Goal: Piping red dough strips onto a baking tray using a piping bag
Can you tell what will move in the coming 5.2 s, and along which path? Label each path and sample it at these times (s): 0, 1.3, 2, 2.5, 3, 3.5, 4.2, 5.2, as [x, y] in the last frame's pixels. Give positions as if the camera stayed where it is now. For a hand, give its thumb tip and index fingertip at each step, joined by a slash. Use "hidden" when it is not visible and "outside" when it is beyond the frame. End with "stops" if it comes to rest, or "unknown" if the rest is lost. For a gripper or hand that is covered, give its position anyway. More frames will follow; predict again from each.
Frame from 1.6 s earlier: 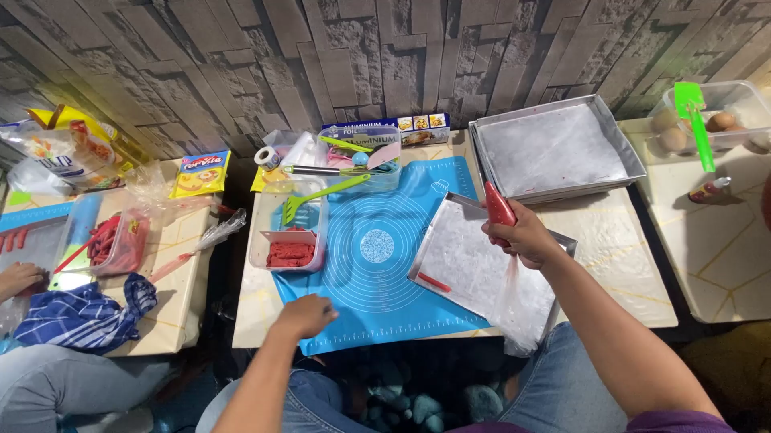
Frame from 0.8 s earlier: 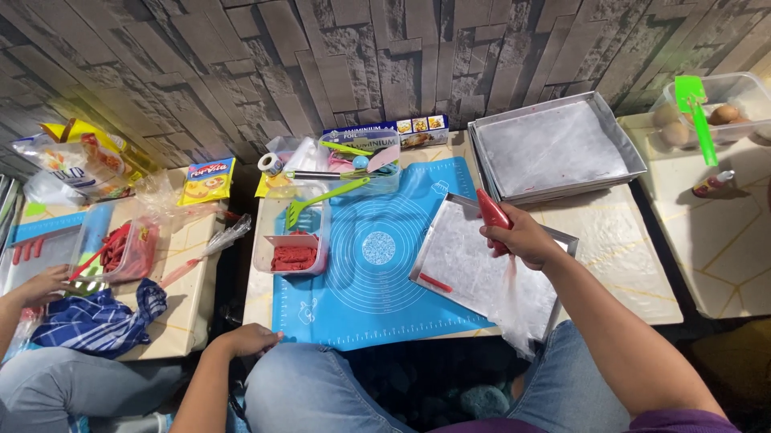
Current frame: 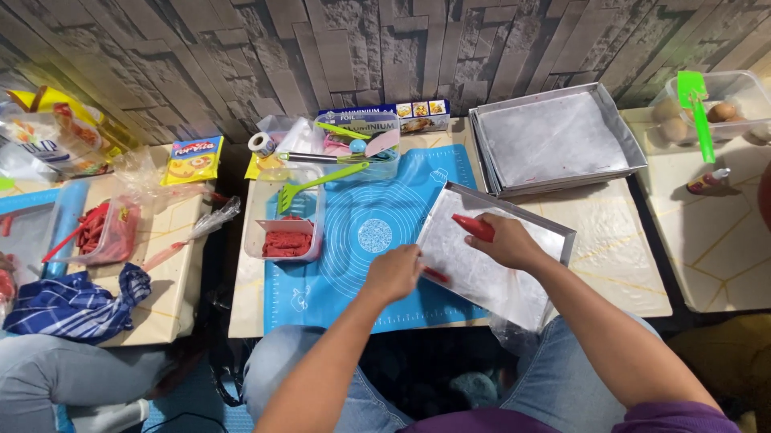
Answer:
piping bag of red dough: [484, 232] [444, 251] [446, 246] [441, 245] [438, 251] [438, 252] [438, 254] [447, 257]
shallow metal baking tray: [492, 255] [468, 243] stops
left hand: [420, 266]/[417, 258] [392, 251]/[387, 241] [448, 300]/[440, 297] [399, 249]/[394, 245] [398, 258]/[396, 241] [397, 261]/[397, 241] [395, 259]/[404, 231] [399, 259]/[405, 233]
right hand: [467, 240]/[475, 225] [434, 255]/[443, 246] [441, 264]/[438, 238] [428, 251]/[439, 242] [430, 257]/[443, 251] [432, 258]/[443, 253] [435, 260]/[445, 255] [442, 265]/[453, 260]

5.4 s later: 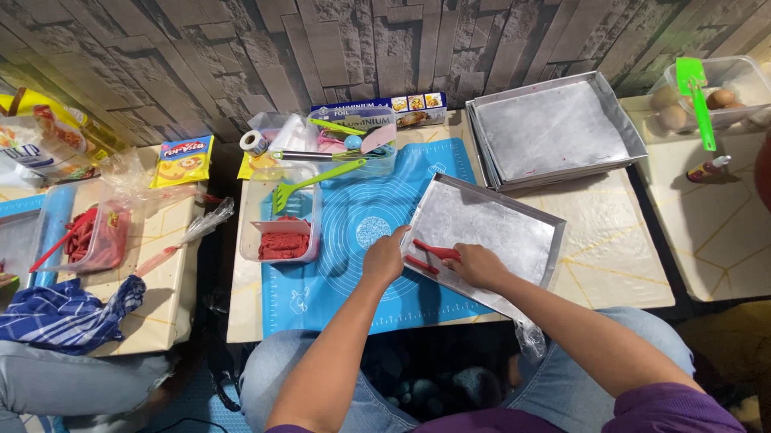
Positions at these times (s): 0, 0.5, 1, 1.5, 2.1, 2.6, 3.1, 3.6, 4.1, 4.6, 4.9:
piping bag of red dough: [451, 254] [455, 256] [458, 258] [461, 258] [460, 257] [461, 257] [467, 250] [468, 225] [460, 217] [450, 227] [452, 227]
right hand: [447, 262]/[457, 257] [451, 264]/[461, 259] [455, 265]/[465, 262] [459, 265]/[468, 262] [460, 263]/[469, 260] [461, 265]/[472, 259] [466, 268]/[467, 248] [470, 241]/[465, 224] [454, 228]/[454, 211] [439, 232]/[446, 231] [443, 237]/[448, 229]

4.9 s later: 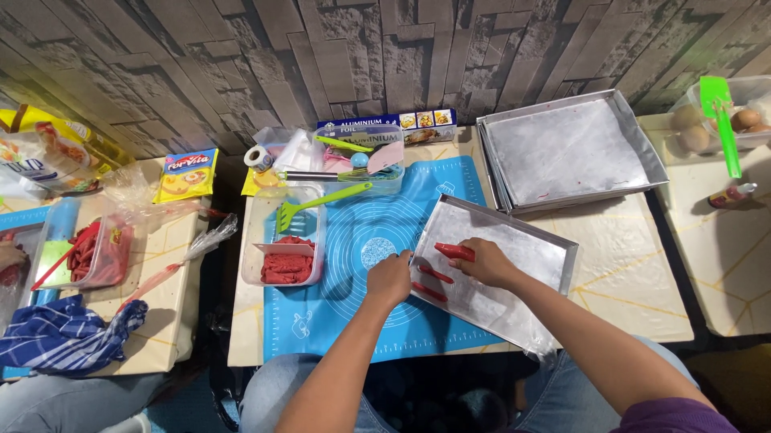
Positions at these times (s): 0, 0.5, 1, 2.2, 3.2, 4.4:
right hand: [452, 264]/[458, 254] [449, 264]/[456, 254] [442, 263]/[454, 263] [447, 264]/[458, 264] [454, 267]/[462, 266] [465, 272]/[473, 273]

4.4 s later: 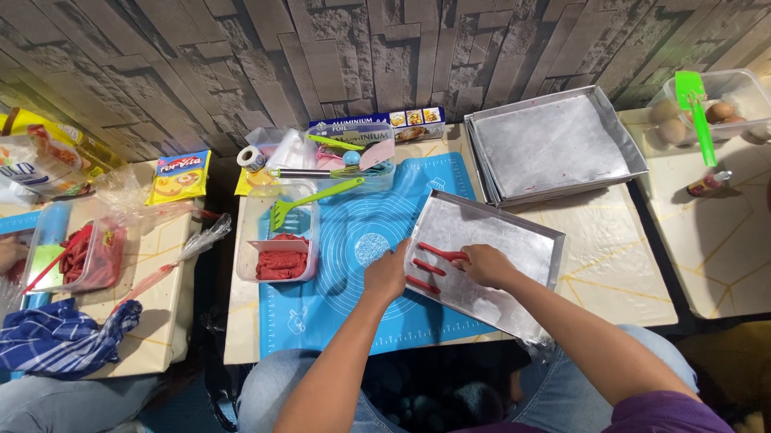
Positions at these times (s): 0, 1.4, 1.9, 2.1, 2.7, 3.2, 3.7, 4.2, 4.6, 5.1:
piping bag of red dough: [458, 256] [463, 257] [464, 258] [463, 258] [464, 259] [466, 255] [469, 233] [471, 235] [464, 234] [464, 237]
left hand: [406, 264]/[408, 242] [406, 265]/[408, 241] [408, 266]/[407, 243] [408, 265]/[406, 244] [408, 261]/[406, 244] [406, 263]/[406, 244] [396, 276]/[405, 243] [392, 261]/[399, 240] [466, 279]/[465, 268] [458, 268]/[464, 281]
right hand: [456, 262]/[464, 264] [462, 264]/[469, 264] [464, 263]/[473, 263] [463, 263]/[473, 264] [466, 264]/[475, 265] [466, 264]/[474, 260] [467, 252]/[465, 230] [463, 247]/[463, 226] [449, 233]/[452, 229] [459, 225]/[452, 220]

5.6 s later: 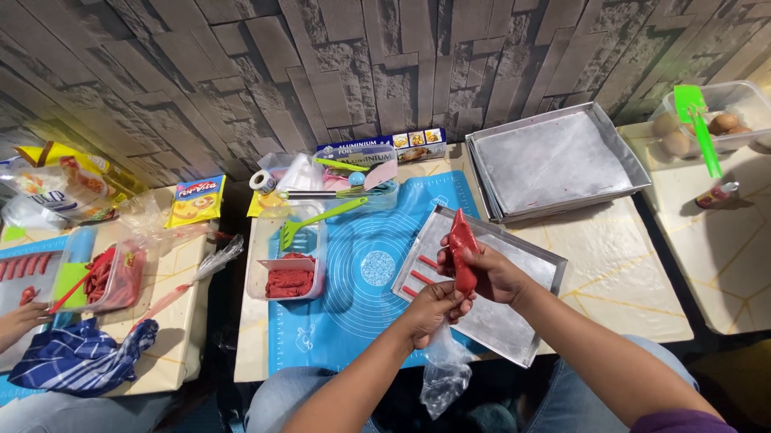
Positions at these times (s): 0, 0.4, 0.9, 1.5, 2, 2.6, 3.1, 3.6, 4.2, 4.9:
piping bag of red dough: [463, 251] [455, 249] [456, 246] [469, 240] [472, 240] [453, 244] [409, 252] [411, 254] [405, 258] [412, 257]
left hand: [468, 291]/[463, 296] [455, 284]/[460, 304] [457, 284]/[466, 302] [465, 302]/[466, 307] [474, 311]/[470, 311] [443, 271]/[444, 285] [408, 248]/[401, 241] [411, 248]/[409, 241] [415, 253]/[401, 245] [422, 253]/[415, 239]
right hand: [462, 251]/[445, 241] [434, 287]/[435, 246] [431, 274]/[440, 253] [452, 241]/[455, 244] [452, 253]/[462, 248] [449, 268]/[444, 244] [444, 260]/[445, 253] [442, 268]/[442, 280] [441, 268]/[441, 261] [437, 276]/[438, 288]

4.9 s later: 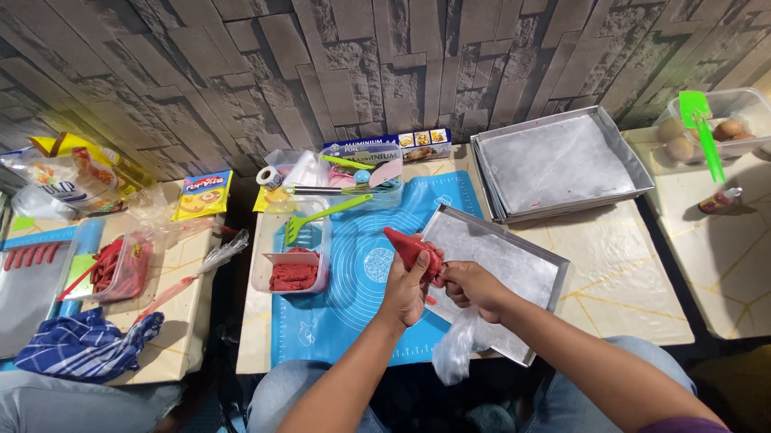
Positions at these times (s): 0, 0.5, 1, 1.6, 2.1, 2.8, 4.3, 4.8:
piping bag of red dough: [417, 254] [416, 253] [421, 252] [412, 259] [416, 258] [414, 257] [446, 255] [458, 246]
left hand: [428, 249]/[420, 236] [433, 258]/[417, 244] [439, 258]/[426, 243] [427, 252]/[406, 242] [442, 261]/[418, 246] [436, 258]/[413, 244] [444, 284]/[433, 233] [449, 277]/[431, 235]
right hand: [442, 273]/[442, 285] [446, 267]/[448, 270] [441, 268]/[454, 279] [444, 275]/[440, 267] [437, 273]/[446, 284] [439, 274]/[448, 285] [434, 268]/[436, 259] [464, 235]/[457, 233]

